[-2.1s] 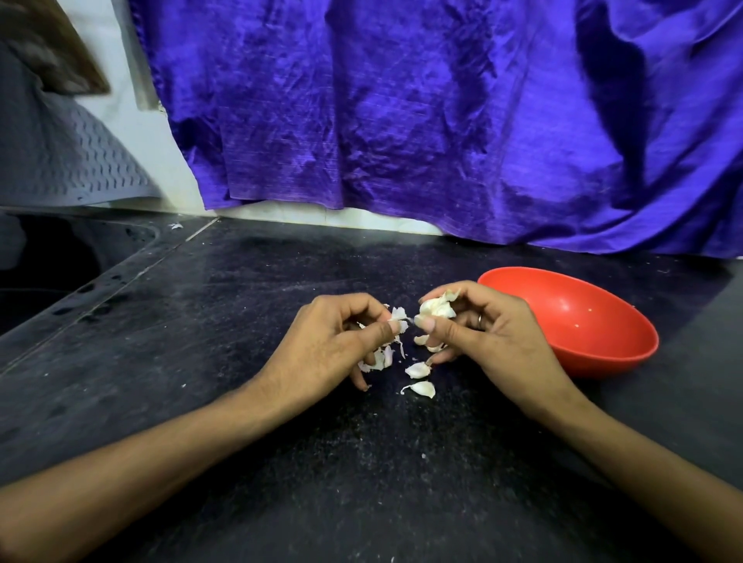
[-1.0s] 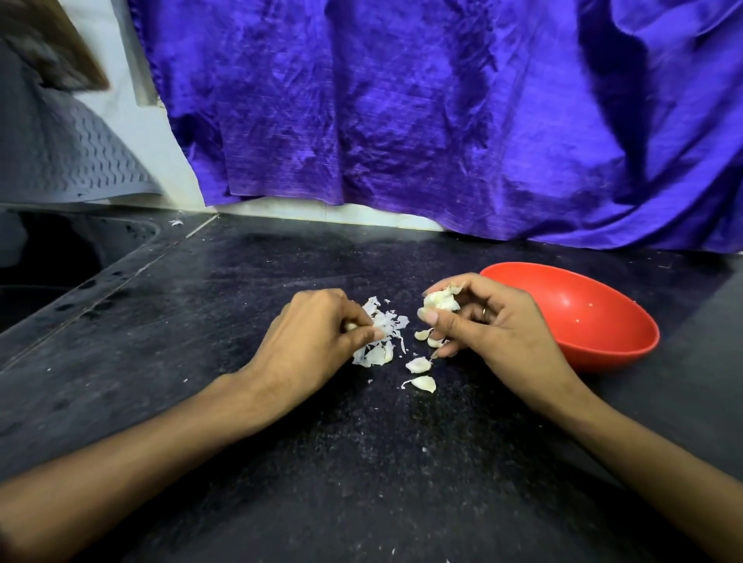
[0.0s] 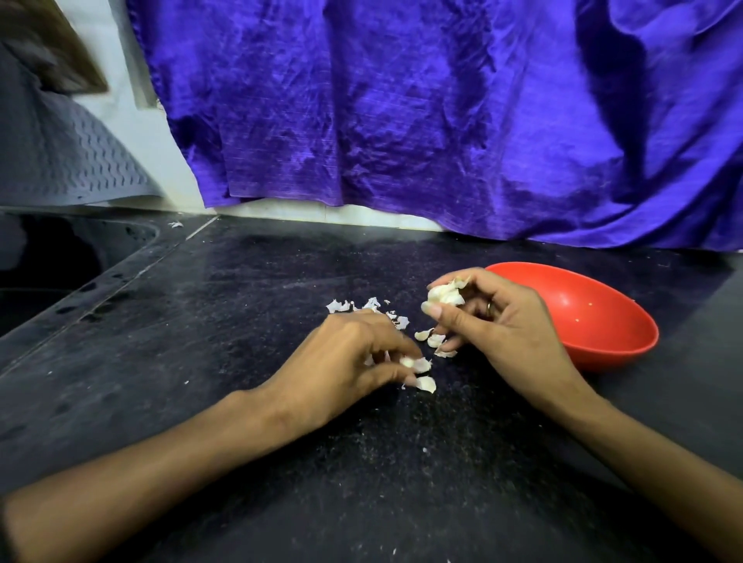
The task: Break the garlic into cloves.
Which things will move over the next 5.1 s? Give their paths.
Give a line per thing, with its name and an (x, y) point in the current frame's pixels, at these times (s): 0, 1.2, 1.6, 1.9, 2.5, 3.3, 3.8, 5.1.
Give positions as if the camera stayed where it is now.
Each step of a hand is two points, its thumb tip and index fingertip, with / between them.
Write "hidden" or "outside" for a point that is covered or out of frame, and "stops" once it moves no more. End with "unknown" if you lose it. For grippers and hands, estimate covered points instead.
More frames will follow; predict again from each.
partial garlic bulb: (446, 295) (415, 323) (408, 330) (427, 310) (436, 303) (406, 327) stops
curved white garlic clove: hidden hidden hidden (384, 300) (391, 385) stops
left hand: (424, 379)/(424, 356) (410, 330)/(408, 332) (401, 334)/(403, 335) (393, 301)/(396, 310) (424, 354)/(421, 348) (421, 342)/(420, 325) (418, 337)/(405, 334) (411, 331)/(410, 322)
right hand: (428, 309)/(429, 291) (408, 353)/(407, 310) (410, 352)/(400, 313) (423, 323)/(418, 290) (432, 314)/(429, 282) (409, 349)/(408, 323) (413, 351)/(427, 324) (418, 338)/(407, 315)

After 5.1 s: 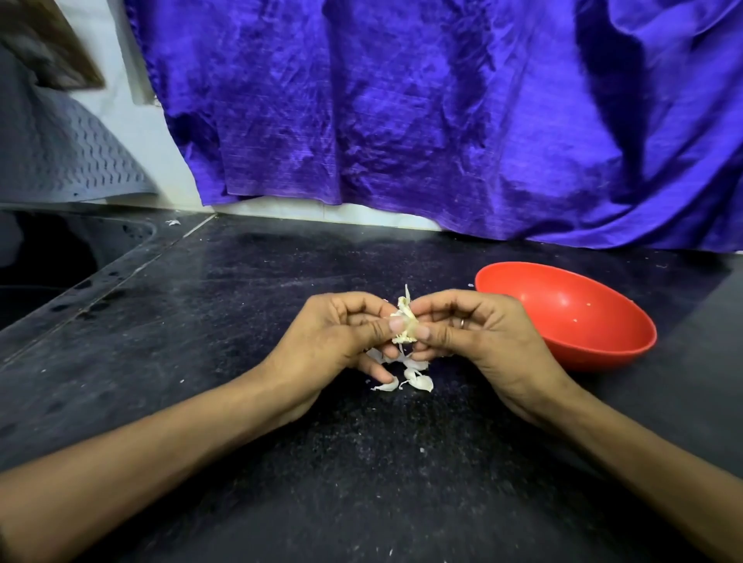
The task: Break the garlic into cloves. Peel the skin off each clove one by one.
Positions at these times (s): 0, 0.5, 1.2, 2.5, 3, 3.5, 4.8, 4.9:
partial garlic bulb: (405, 322) (404, 319) (402, 328) (403, 314) (356, 275) (361, 288) hidden hidden
slender garlic clove with thin stem: hidden hidden hidden (415, 305) (407, 282) (387, 356) stops
left hand: (408, 330)/(407, 321) (414, 314)/(403, 323) (408, 320)/(413, 331) (401, 311)/(405, 312) (357, 269)/(353, 275) (371, 280)/(366, 300) (393, 320)/(380, 314) (383, 311)/(386, 304)
right hand: (415, 337)/(404, 314) (407, 343)/(405, 318) (414, 341)/(410, 327) (415, 315)/(402, 314) (410, 289)/(400, 281) (406, 300)/(382, 290) (414, 310)/(389, 298) (397, 326)/(385, 319)

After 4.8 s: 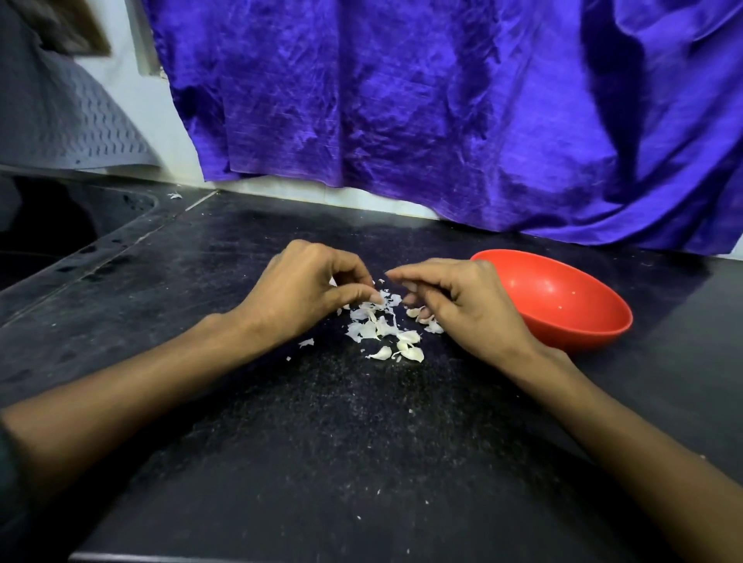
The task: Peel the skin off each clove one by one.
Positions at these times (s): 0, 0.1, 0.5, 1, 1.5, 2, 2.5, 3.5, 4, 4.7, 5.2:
curved white garlic clove: (381, 353) (381, 353) (380, 355) (395, 317) (425, 269) (416, 266) (416, 267) (410, 271) (409, 272) (408, 280) (407, 293)
left hand: (390, 292)/(377, 289) (380, 285)/(384, 280) (360, 270)/(361, 266) (376, 277)/(380, 277) (387, 274)/(392, 269) (383, 251)/(387, 250) (412, 275)/(413, 265) (410, 272)/(407, 272) (407, 272)/(407, 271) (408, 277)/(401, 277) (403, 285)/(392, 289)
right hand: (409, 287)/(387, 274) (393, 300)/(382, 293) (379, 364)/(373, 348) (395, 322)/(395, 315) (424, 261)/(417, 258) (418, 273)/(421, 254) (421, 278)/(427, 245) (419, 273)/(403, 264) (414, 285)/(406, 257) (408, 293)/(415, 259) (397, 297)/(412, 267)

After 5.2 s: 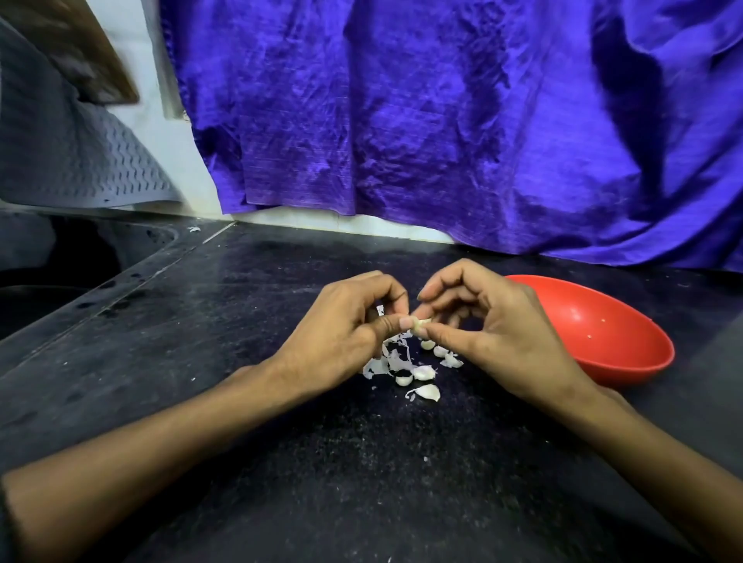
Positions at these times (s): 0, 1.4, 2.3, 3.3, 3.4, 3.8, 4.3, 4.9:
curved white garlic clove: (419, 326) (415, 310) (410, 350) (321, 385) (327, 384) (382, 339) (421, 300) (411, 320)
left hand: (415, 318)/(403, 323) (416, 307)/(413, 314) (406, 304)/(406, 295) (366, 309)/(372, 303) (367, 313)/(375, 309) (379, 304)/(391, 299) (414, 314)/(415, 309) (414, 306)/(415, 317)
right hand: (408, 332)/(423, 299) (415, 322)/(407, 303) (436, 303)/(428, 295) (316, 392)/(309, 375) (315, 390)/(309, 377) (379, 337)/(375, 335) (428, 307)/(419, 293) (413, 328)/(407, 317)

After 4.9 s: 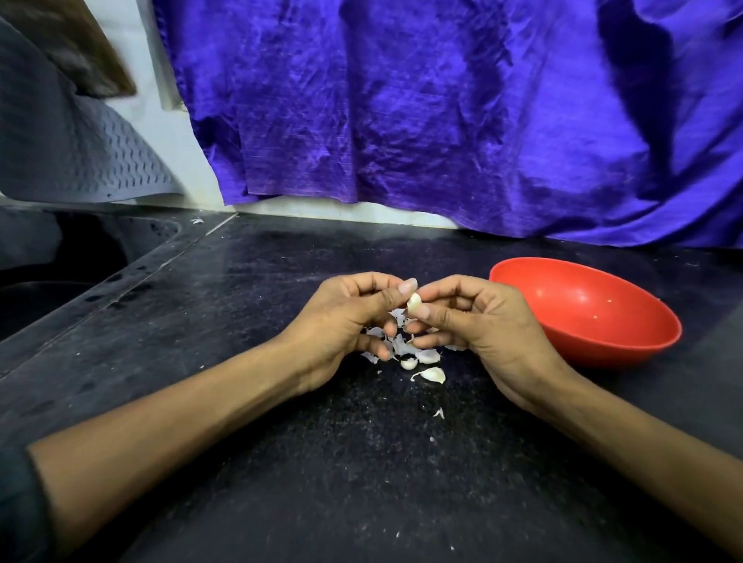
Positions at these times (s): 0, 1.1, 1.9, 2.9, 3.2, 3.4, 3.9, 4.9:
curved white garlic clove: (414, 304) (416, 294) (412, 305) (420, 295) (417, 295) (417, 296) (417, 302) (434, 282)
left hand: (417, 290)/(418, 301) (412, 294)/(404, 276) (410, 292)/(367, 276) (400, 291)/(382, 271) (404, 289)/(384, 266) (405, 290)/(379, 265) (410, 294)/(359, 274) (399, 282)/(409, 278)
right hand: (416, 312)/(410, 301) (423, 304)/(414, 291) (418, 317)/(412, 302) (426, 310)/(412, 284) (425, 307)/(416, 290) (424, 302)/(418, 291) (418, 303)/(409, 291) (437, 287)/(420, 271)

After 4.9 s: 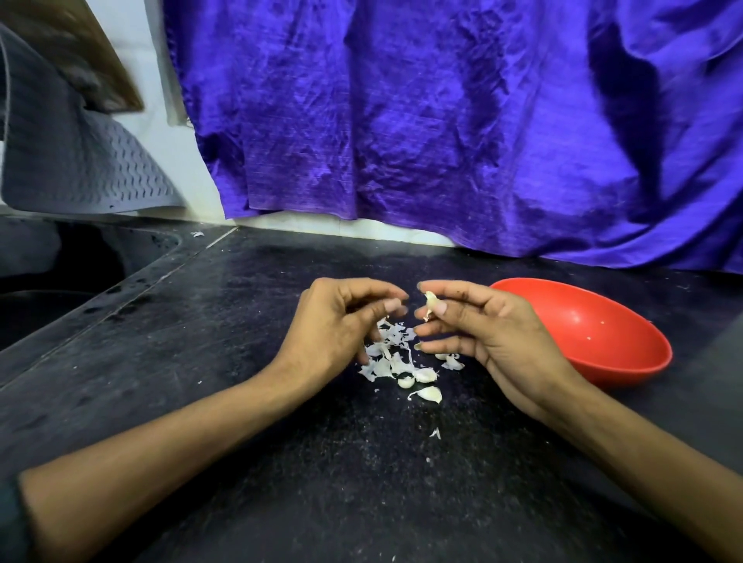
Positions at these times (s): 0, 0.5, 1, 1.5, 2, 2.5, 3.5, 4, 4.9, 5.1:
curved white garlic clove: (432, 302) (427, 311) (422, 314) (420, 329) (429, 300) (428, 304) (417, 327) (425, 312) stops
left hand: (397, 301)/(408, 298) (421, 317)/(422, 312) (423, 315)/(421, 310) (421, 319)/(417, 323) (404, 302)/(390, 292) (409, 297)/(409, 300) (416, 324)/(419, 327) (393, 302)/(406, 309) (422, 322)/(410, 317) (423, 321)/(413, 316)
right hand: (435, 307)/(418, 290) (432, 316)/(420, 312) (427, 321)/(417, 328) (423, 332)/(411, 338) (437, 304)/(419, 306) (432, 310)/(421, 303) (418, 333)/(415, 321) (428, 318)/(424, 306) (428, 320)/(414, 314) (429, 322)/(414, 314)

